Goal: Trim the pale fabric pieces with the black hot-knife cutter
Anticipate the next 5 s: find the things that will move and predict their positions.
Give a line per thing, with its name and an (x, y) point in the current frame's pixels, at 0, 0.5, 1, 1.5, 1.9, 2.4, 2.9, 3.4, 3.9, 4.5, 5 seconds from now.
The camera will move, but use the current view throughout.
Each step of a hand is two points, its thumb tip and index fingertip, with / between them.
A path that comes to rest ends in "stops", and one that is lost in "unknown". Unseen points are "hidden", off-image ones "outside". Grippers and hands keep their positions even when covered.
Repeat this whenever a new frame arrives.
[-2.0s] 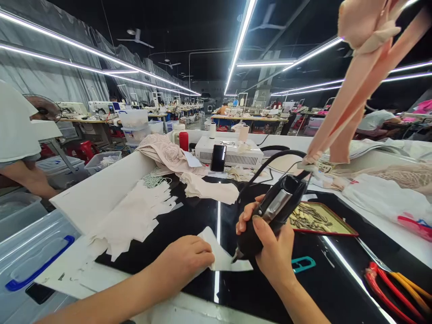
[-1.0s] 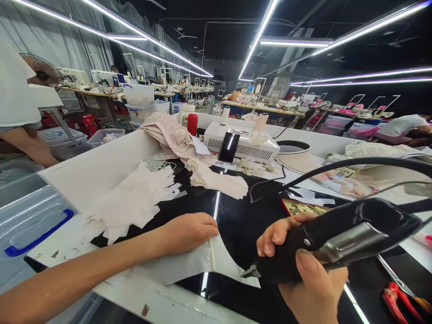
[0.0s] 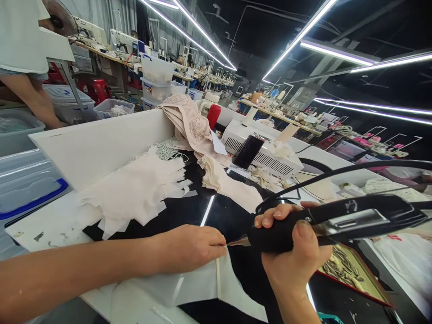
black hot-knife cutter: (331, 225) (339, 229) (358, 243) (383, 264) (375, 263) (395, 278) hidden hidden hidden hidden hidden
pale fabric piece: (203, 283) (200, 282) (199, 281) (204, 286) (203, 287) (204, 287) (210, 286) (187, 255) (182, 256) (177, 255) (177, 255)
left hand: (216, 251)/(223, 256) (214, 249)/(222, 257) (214, 249)/(220, 258) (219, 264)/(216, 272) (217, 263)/(220, 273) (216, 265)/(222, 274) (215, 267)/(220, 276) (231, 289)/(234, 298) (225, 296)/(233, 304) (224, 298)/(231, 304) (221, 293)/(230, 302)
right hand: (294, 215)/(302, 205) (295, 220)/(305, 211) (306, 230)/(315, 220) (316, 242)/(324, 229) (311, 243)/(321, 230) (319, 250)/(328, 236) (360, 279)/(357, 254) (377, 317)/(383, 295) (383, 323)/(385, 296) (342, 286)/(349, 268) (326, 271)/(335, 255)

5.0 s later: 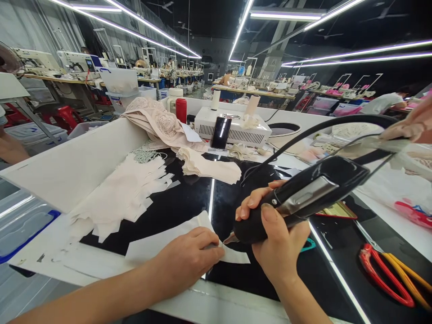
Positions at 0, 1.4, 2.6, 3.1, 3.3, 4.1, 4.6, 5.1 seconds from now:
black hot-knife cutter: (298, 200) (355, 190) stops
pale fabric piece: (172, 238) (177, 262) (197, 217) (197, 207) (197, 205) (196, 197) (213, 171) (211, 169)
left hand: (215, 254)/(223, 258) (211, 218)/(210, 223) (192, 182)/(188, 174) (182, 171)/(179, 166) (179, 170)/(177, 166) (171, 172)/(170, 170) (187, 150)/(188, 147) (196, 155)/(192, 153)
right hand: (260, 200)/(270, 189) (229, 245)/(224, 248) (207, 214)/(202, 198) (216, 215)/(207, 202) (217, 210)/(210, 201) (225, 190)/(223, 185) (239, 168)/(240, 165) (232, 163)/(236, 161)

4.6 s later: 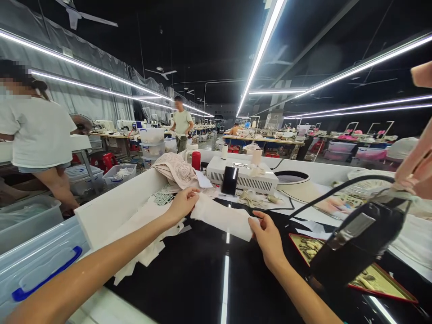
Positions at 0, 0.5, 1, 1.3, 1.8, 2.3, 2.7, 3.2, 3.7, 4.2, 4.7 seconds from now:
pale fabric piece: hidden hidden hidden hidden hidden hidden (145, 248) (180, 268) (183, 269) (178, 272) (174, 284)
left hand: (200, 196)/(202, 193) (208, 200)/(205, 197) (204, 201)/(201, 197) (172, 202)/(170, 207) (155, 216)/(154, 221) (155, 215)/(153, 215) (165, 230)/(163, 232) (181, 240)/(184, 259) (188, 246)/(184, 258) (181, 244)/(182, 249) (186, 240)/(177, 261)
right hand: (249, 217)/(251, 213) (244, 210)/(248, 208) (240, 215)/(244, 210) (242, 221)/(240, 214) (214, 254)/(207, 248) (199, 275)/(195, 276) (182, 266)/(186, 253) (193, 254)/(193, 266) (186, 279)/(194, 289) (189, 279)/(200, 296) (186, 302)/(196, 314)

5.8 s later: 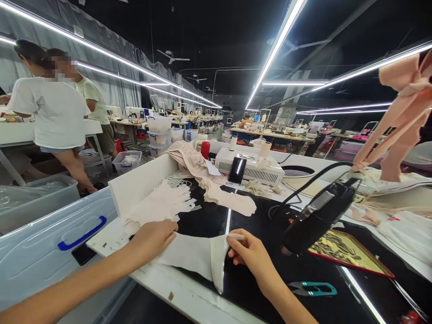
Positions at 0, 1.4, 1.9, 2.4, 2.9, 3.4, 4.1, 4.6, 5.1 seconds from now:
black hot-knife cutter: (321, 216) (321, 216) (321, 216) (325, 217) (329, 217) (300, 231) stops
pale fabric piece: (192, 253) (188, 238) (204, 246) (205, 246) (203, 242) stops
left hand: (174, 234)/(175, 240) (216, 267)/(222, 253) (214, 266)/(222, 255) (220, 279)/(224, 264) (230, 274)/(225, 281) (227, 272)/(228, 278) (234, 270)/(232, 273) (230, 268)/(233, 273) (228, 279)/(233, 278)

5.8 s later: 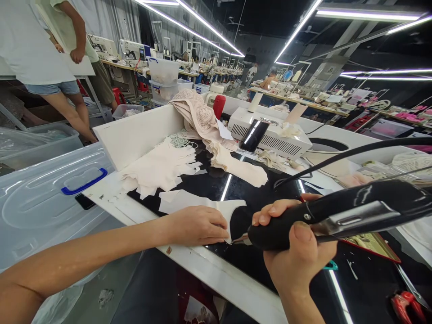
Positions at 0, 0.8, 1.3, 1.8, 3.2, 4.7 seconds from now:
black hot-knife cutter: (337, 216) (332, 211) (330, 210) (324, 211) (340, 201) (343, 212)
pale fabric piece: (201, 204) (201, 205) (201, 204) (201, 204) (195, 225) (195, 227)
left hand: (225, 240)/(228, 241) (224, 242)/(227, 240) (224, 241)/(229, 240) (224, 240)/(231, 236) (233, 238)/(240, 230) (228, 227)/(237, 231)
right hand: (292, 215)/(304, 200) (293, 211)/(305, 197) (290, 208)/(302, 195) (283, 208)/(297, 194) (312, 195)/(320, 196) (309, 204)/(324, 194)

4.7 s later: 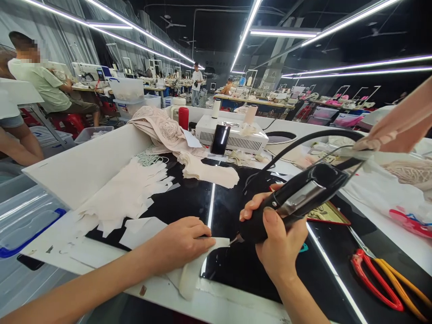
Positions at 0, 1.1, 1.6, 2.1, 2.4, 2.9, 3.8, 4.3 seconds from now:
black hot-knife cutter: (294, 200) (285, 194) (272, 194) (283, 195) (288, 200) (286, 201) (287, 213) (289, 221)
pale fabric piece: (172, 252) (175, 254) (173, 251) (173, 251) (171, 252) (171, 253) (172, 241) (171, 240)
left hand: (207, 241)/(216, 243) (203, 244)/(208, 247) (205, 246)/(210, 244) (204, 246)/(210, 244) (203, 246)/(210, 244) (204, 247)/(211, 244) (189, 250)/(203, 248) (187, 249)/(200, 250)
right hand: (261, 203)/(272, 190) (257, 197)/(271, 186) (245, 197)/(255, 186) (254, 196)/(265, 186) (257, 200)/(267, 188) (253, 205)/(264, 190) (255, 214)/(268, 201) (253, 217)/(269, 206)

